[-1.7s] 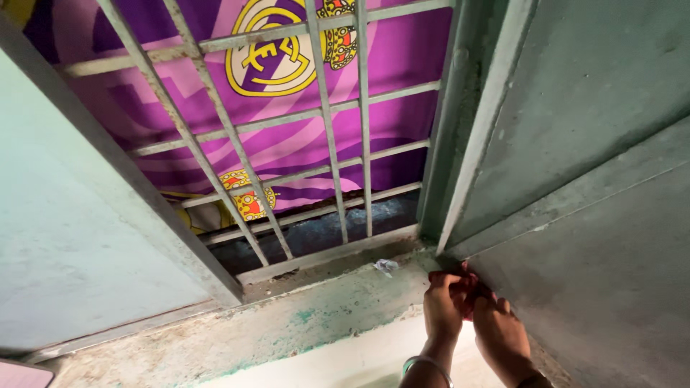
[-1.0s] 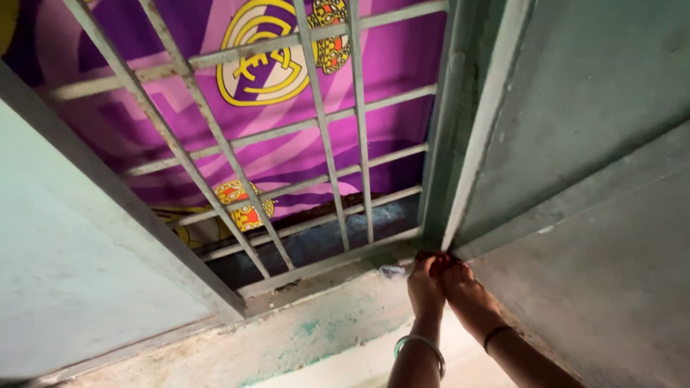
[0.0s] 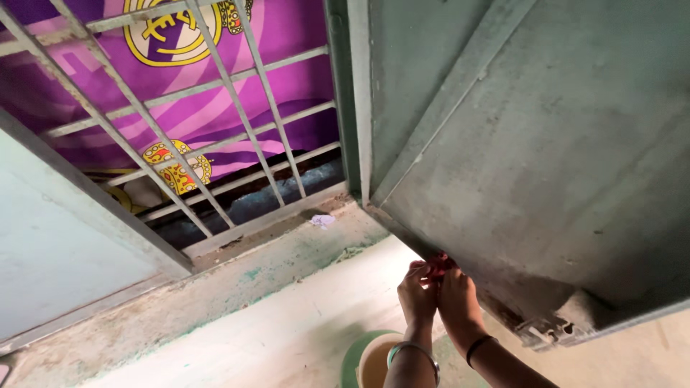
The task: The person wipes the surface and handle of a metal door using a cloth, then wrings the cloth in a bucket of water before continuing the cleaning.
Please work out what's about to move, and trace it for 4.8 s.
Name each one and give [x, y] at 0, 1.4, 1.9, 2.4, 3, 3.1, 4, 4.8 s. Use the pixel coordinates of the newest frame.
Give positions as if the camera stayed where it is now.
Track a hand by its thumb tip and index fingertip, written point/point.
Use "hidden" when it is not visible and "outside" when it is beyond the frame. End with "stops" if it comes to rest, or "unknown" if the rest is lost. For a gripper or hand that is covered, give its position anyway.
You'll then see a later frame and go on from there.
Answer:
red cloth: [437, 268] [464, 294] [413, 248] [366, 196] [387, 217] [391, 224] [468, 290] [440, 259]
left hand: [436, 275]/[436, 262] [462, 297]/[459, 285] [405, 251]/[405, 241] [357, 206]/[353, 186] [405, 239]/[397, 218] [411, 242]/[402, 223] [484, 301]/[478, 296] [422, 269]/[425, 252]
right hand: [454, 297]/[452, 281] [481, 311]/[483, 305] [428, 269]/[430, 262] [374, 229]/[372, 206] [417, 258]/[412, 241] [423, 264]/[418, 245] [503, 334]/[505, 323] [452, 294]/[455, 290]

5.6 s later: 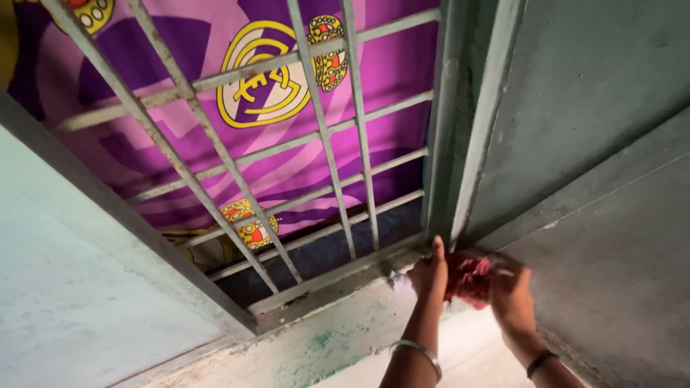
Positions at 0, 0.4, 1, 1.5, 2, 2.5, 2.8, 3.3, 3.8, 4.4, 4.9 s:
red cloth: [468, 278] [472, 263] [460, 265] [485, 294] [573, 353] [593, 378] [593, 376] [613, 319] [594, 313] [558, 280] [529, 265]
left hand: [439, 245]/[434, 266] [467, 244]/[440, 240] [452, 271]/[438, 247] [505, 311]/[493, 297] [618, 386]/[604, 371] outside/[609, 377] outside/[595, 362] [620, 306]/[587, 287] [589, 323]/[573, 305] [563, 268]/[539, 261] [529, 275]/[517, 260]
right hand: [491, 275]/[494, 270] [483, 292]/[485, 264] [471, 294]/[463, 267] [531, 341]/[530, 325] outside outside outside [660, 361]/[672, 339] [623, 370]/[610, 339] [602, 331]/[591, 298] [545, 327]/[537, 302]

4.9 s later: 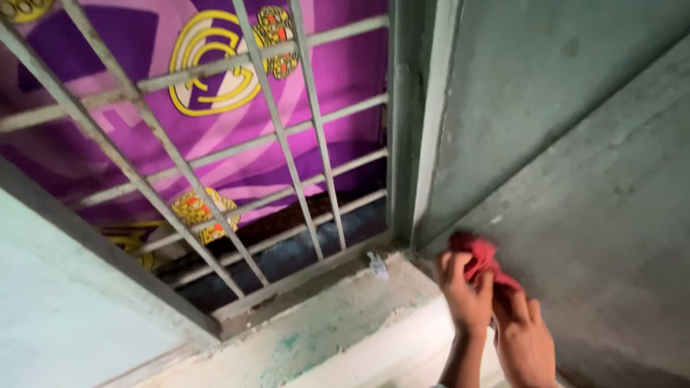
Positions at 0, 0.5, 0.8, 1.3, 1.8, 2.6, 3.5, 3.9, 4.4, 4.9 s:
red cloth: [482, 262] [456, 283] [482, 279] [596, 260] outside [559, 303] [647, 303] [574, 356] [617, 325] outside
left hand: [481, 271]/[469, 257] [456, 283]/[443, 272] [472, 263]/[452, 257] [577, 239]/[549, 235] outside [557, 312]/[527, 290] [653, 332]/[631, 304] [564, 371]/[546, 343] [631, 335]/[598, 311] outside
right hand: [498, 319]/[491, 296] [489, 334]/[471, 305] [521, 329]/[511, 299] [628, 300]/[649, 271] outside [595, 346]/[575, 305] [686, 363]/[663, 317] outside/[578, 372] [674, 377]/[661, 343] outside

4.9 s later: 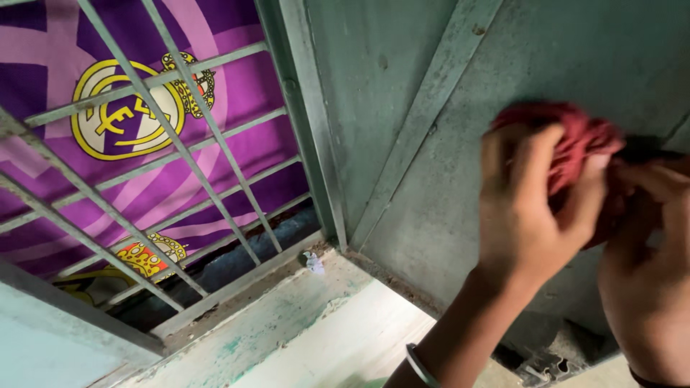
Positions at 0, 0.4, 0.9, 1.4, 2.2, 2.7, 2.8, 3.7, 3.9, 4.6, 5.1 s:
red cloth: [571, 156] [533, 252] [509, 291] [502, 102] outside [352, 160] [342, 171] [330, 134] [332, 172] [325, 137] outside
left hand: [579, 168]/[553, 144] [547, 290]/[546, 267] [499, 314]/[510, 287] [485, 126]/[481, 91] outside [351, 177]/[346, 156] [341, 185]/[334, 165] [323, 163]/[324, 146] [329, 192]/[329, 183] [321, 172]/[319, 138] [292, 4]/outside
right hand: [628, 212]/[622, 195] [573, 304]/[575, 279] [539, 324]/[530, 296] [510, 190]/[529, 136] outside [380, 206]/[358, 172] [368, 212]/[346, 181] [345, 192]/[336, 168] [350, 222]/[339, 197] [348, 176]/[341, 162] outside

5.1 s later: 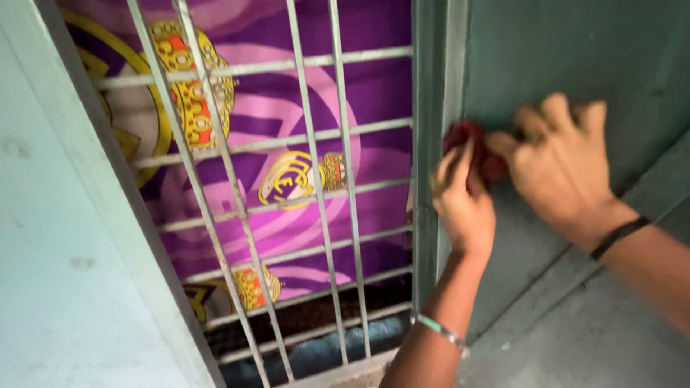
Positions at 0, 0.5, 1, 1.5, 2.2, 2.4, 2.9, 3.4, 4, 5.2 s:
red cloth: [475, 151] [470, 63] [450, 231] [466, 78] outside outside [537, 181] [472, 135] outside outside
left hand: [469, 170]/[469, 139] [463, 96]/[473, 55] [453, 250]/[454, 227] [468, 92]/[463, 66] outside outside [534, 219]/[536, 198] [472, 148]/[465, 127] outside outside
right hand: [509, 156]/[495, 143] [502, 71]/[491, 52] [480, 246]/[460, 214] [488, 61]/[462, 54] outside outside [587, 226]/[567, 174] [490, 149]/[479, 111] outside outside

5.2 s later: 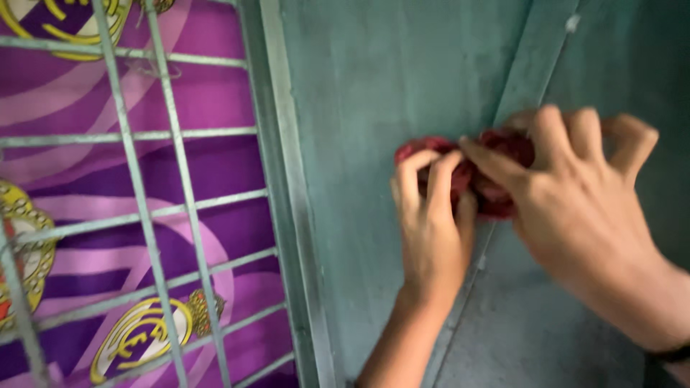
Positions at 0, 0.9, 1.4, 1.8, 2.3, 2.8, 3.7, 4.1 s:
red cloth: [472, 172] outside outside outside [272, 48] [353, 125] outside outside
left hand: [463, 193]/[457, 152] outside outside outside [290, 84]/[290, 52] [355, 149]/[350, 122] outside outside
right hand: [521, 189]/[472, 146] outside outside outside [330, 78]/[300, 68] [364, 111]/[345, 128] outside outside

